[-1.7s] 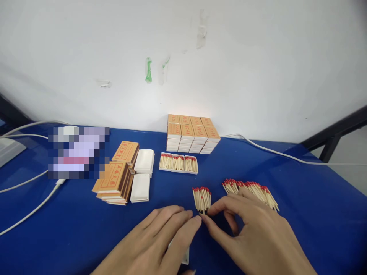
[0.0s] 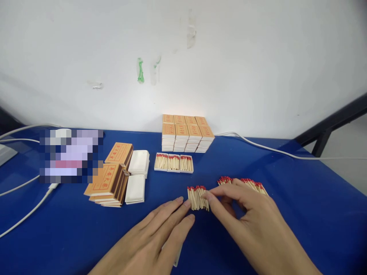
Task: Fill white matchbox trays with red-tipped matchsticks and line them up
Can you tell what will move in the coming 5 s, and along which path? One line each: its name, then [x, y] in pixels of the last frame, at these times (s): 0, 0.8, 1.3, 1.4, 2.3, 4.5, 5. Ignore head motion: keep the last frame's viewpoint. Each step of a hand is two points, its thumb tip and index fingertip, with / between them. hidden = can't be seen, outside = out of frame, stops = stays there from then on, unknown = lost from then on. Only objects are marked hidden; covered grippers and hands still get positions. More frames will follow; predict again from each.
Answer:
white matchbox tray: [177, 256] [177, 256] [177, 256] [177, 256] [177, 256] outside [180, 248]
red-tipped matchstick: hidden [219, 190] [202, 195] [205, 195] hidden hidden hidden
left hand: [165, 247]/[193, 217] [174, 249]/[192, 218] [167, 248]/[192, 219] [165, 243]/[193, 216] [166, 244]/[193, 218] outside/[197, 236] [167, 250]/[186, 226]
right hand: [209, 189]/[216, 207] [224, 188]/[227, 199] [202, 191]/[208, 205] [204, 190]/[209, 202] [224, 188]/[231, 202] [197, 195]/[205, 197] [199, 192]/[200, 198]

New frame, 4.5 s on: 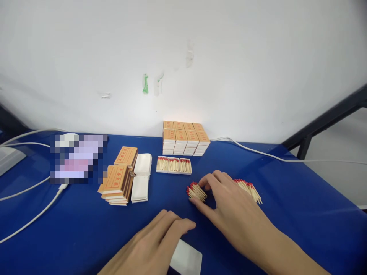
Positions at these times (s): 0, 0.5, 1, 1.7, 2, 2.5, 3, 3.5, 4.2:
white matchbox tray: [186, 258] [183, 233] [184, 231] [179, 230] [183, 228] [184, 226] [184, 224] [188, 226] [189, 232]
bunch of red-tipped matchsticks: [197, 192] [196, 190] [199, 193] [180, 227] [182, 227] [185, 225] [185, 223] [188, 225] [190, 231]
small bunch of red-tipped matchsticks: hidden hidden hidden [190, 192] [190, 192] [196, 192] [194, 193] [197, 195] [197, 201]
left hand: [183, 271]/[197, 227] [170, 242]/[187, 218] [170, 238]/[186, 215] [172, 237]/[180, 204] [171, 237]/[181, 207] [174, 233]/[184, 223] [173, 228]/[175, 226] [178, 229]/[182, 220] [184, 232]/[183, 222]
right hand: [196, 194]/[203, 195] [197, 191]/[199, 196] [198, 193]/[201, 201] [191, 229]/[186, 236] [192, 225]/[188, 227] [196, 190]/[201, 193] [198, 199]/[202, 208] [199, 197]/[200, 201] [195, 209]/[199, 204]

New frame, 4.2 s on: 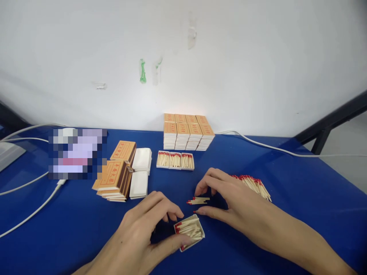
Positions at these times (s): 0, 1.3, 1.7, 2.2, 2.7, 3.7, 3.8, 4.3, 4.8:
white matchbox tray: [190, 232] [190, 225] [190, 227] [190, 228] [188, 228] [186, 223] [187, 223] stops
bunch of red-tipped matchsticks: [190, 231] [190, 225] [190, 227] [189, 228] [187, 229] [184, 223] [185, 223] [189, 221] [189, 221]
small bunch of red-tipped matchsticks: [198, 201] [194, 193] [190, 194] [186, 195] [193, 227] [184, 220] [185, 220] hidden hidden
left hand: [184, 232]/[183, 222] [183, 233]/[191, 214] [183, 234]/[192, 221] [181, 223]/[187, 223] [179, 234]/[183, 208] [178, 229]/[179, 206] [181, 226]/[180, 209] [189, 227]/[184, 212] unknown
right hand: [197, 208]/[201, 202] [200, 193]/[201, 202] [197, 193]/[198, 201] [196, 194]/[195, 198] [197, 230]/[197, 237] [188, 227]/[191, 229] [188, 227]/[192, 228] [192, 235]/[196, 222] [191, 243]/[203, 224]

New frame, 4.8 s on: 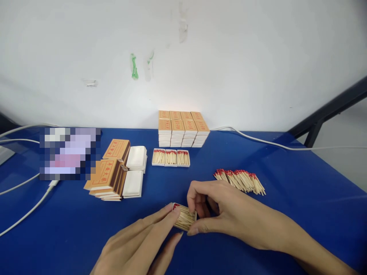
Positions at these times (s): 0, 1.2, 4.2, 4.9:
white matchbox tray: [184, 217] [180, 210] [195, 157] [195, 157]
white matchbox tray: [133, 183] [133, 183] [153, 189] [184, 233]
bunch of red-tipped matchsticks: [184, 217] [180, 210] [195, 157] [195, 157]
right hand: [186, 238]/[198, 219] [186, 223]/[184, 204] [164, 202]/[165, 203] [196, 219]/[194, 227]

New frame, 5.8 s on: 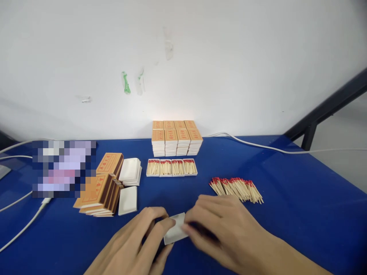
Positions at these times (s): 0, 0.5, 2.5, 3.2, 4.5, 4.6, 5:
white matchbox tray: [175, 228] [179, 230] [182, 236] stops
red-tipped matchstick: hidden hidden [200, 201] [192, 203] hidden hidden hidden
left hand: [165, 238]/[174, 222] [168, 239]/[176, 221] [171, 244]/[180, 226] [169, 242]/[178, 224] [170, 242]/[179, 225] [169, 242]/[179, 226] [173, 243]/[179, 227]
right hand: [187, 222]/[192, 226] [220, 184]/[224, 195] [204, 191]/[214, 203] [200, 192]/[211, 205] [219, 185]/[224, 198] [218, 185]/[224, 198] [212, 187]/[221, 200]

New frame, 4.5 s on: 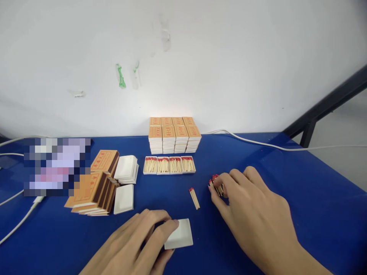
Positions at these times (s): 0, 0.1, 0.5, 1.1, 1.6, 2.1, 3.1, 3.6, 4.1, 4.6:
red-tipped matchstick: [210, 184] [209, 186] [207, 186] [198, 197] [198, 197] [198, 197] hidden hidden hidden hidden
red-tipped matchstick: hidden hidden hidden [211, 182] [202, 191] [199, 191] hidden hidden hidden hidden
right hand: [217, 182]/[222, 195] [216, 182]/[222, 196] [210, 185]/[219, 197] [213, 183]/[219, 192] [205, 190]/[215, 201] [197, 189]/[209, 203] [199, 189]/[211, 202] [203, 189]/[213, 200] [194, 191]/[207, 207] [194, 189]/[206, 201]

